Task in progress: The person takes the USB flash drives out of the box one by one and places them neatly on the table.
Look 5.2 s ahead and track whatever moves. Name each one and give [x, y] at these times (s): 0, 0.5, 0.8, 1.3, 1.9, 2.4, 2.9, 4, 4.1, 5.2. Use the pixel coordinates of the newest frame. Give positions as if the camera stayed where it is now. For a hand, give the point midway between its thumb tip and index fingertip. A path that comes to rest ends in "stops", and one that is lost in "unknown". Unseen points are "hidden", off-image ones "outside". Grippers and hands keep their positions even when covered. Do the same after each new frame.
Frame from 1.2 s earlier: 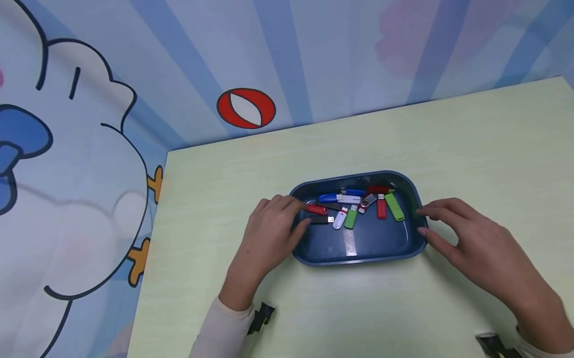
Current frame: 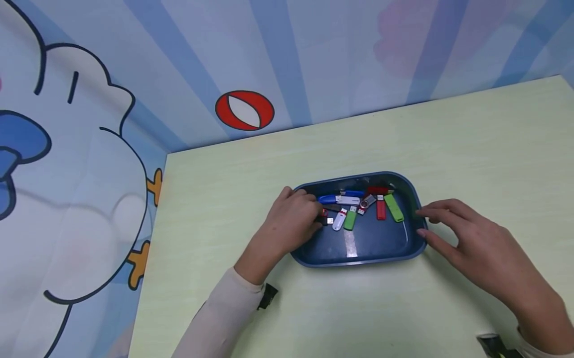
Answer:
black USB flash drive: [326, 221] [326, 221] [326, 221] [327, 223] [329, 223] [332, 220] [328, 229] [318, 244] [315, 245] [308, 271]
left hand: [318, 217] [320, 218] [321, 218] [321, 220] [323, 218] [325, 216] [322, 225] [318, 238] [316, 240] [310, 261]

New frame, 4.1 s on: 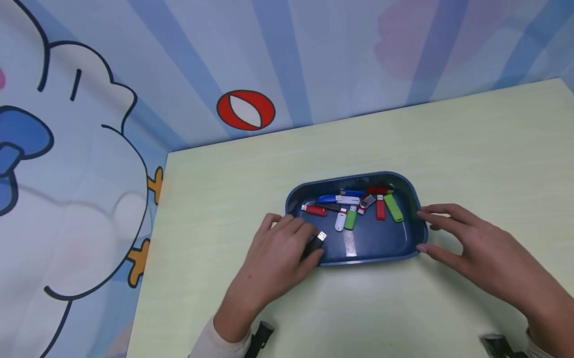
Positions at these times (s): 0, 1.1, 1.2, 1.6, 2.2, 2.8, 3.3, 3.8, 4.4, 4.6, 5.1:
black USB flash drive: [315, 244] [307, 269] [305, 272] [302, 280] [302, 286] [308, 287] [309, 286] [308, 288] stops
left hand: [316, 239] [310, 260] [308, 263] [304, 271] [304, 278] [307, 281] [308, 279] [307, 282] [307, 282] [307, 283] [305, 277]

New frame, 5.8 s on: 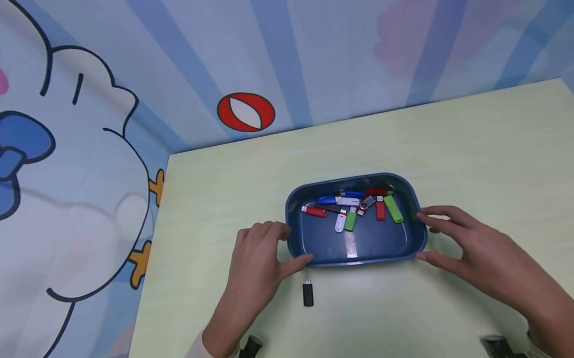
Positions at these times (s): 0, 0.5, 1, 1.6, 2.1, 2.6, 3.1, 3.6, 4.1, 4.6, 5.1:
red USB flash drive with loop end: [314, 211] [314, 211] [314, 211] [314, 211] [314, 211] [317, 213] [318, 213] [320, 215] [321, 215] [323, 219] [324, 220]
left hand: [299, 242] [303, 229] [305, 218] [308, 211] [311, 210] [312, 210] [313, 210] [313, 211] [313, 212] [317, 213] [319, 215]

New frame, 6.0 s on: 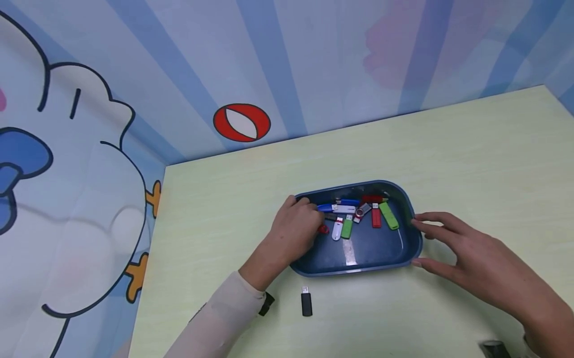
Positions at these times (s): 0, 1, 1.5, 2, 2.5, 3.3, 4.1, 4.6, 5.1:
red USB flash drive with loop end: [323, 229] [331, 235] [331, 239] [333, 246] [336, 257] [336, 275] [340, 289] [342, 297] [343, 306]
left hand: [317, 221] [324, 229] [323, 234] [323, 240] [326, 251] [324, 266] [329, 280] [332, 286] [336, 295]

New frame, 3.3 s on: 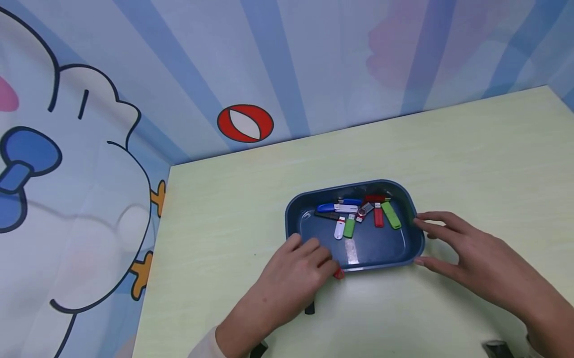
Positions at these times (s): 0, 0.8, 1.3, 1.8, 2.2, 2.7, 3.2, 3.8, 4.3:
red USB flash drive with loop end: [338, 273] [342, 287] [345, 294] [346, 304] [345, 309] [341, 313] hidden hidden hidden
left hand: [326, 264] [332, 279] [335, 284] [338, 293] [341, 298] [334, 300] [329, 298] stops

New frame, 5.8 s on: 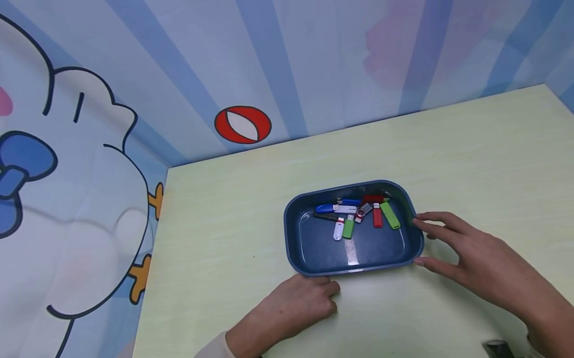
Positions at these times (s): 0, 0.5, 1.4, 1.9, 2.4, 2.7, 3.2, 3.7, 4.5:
left hand: [325, 298] [326, 298] [335, 287] [328, 269] [326, 257] [326, 246] [322, 236] [321, 227] [319, 214]

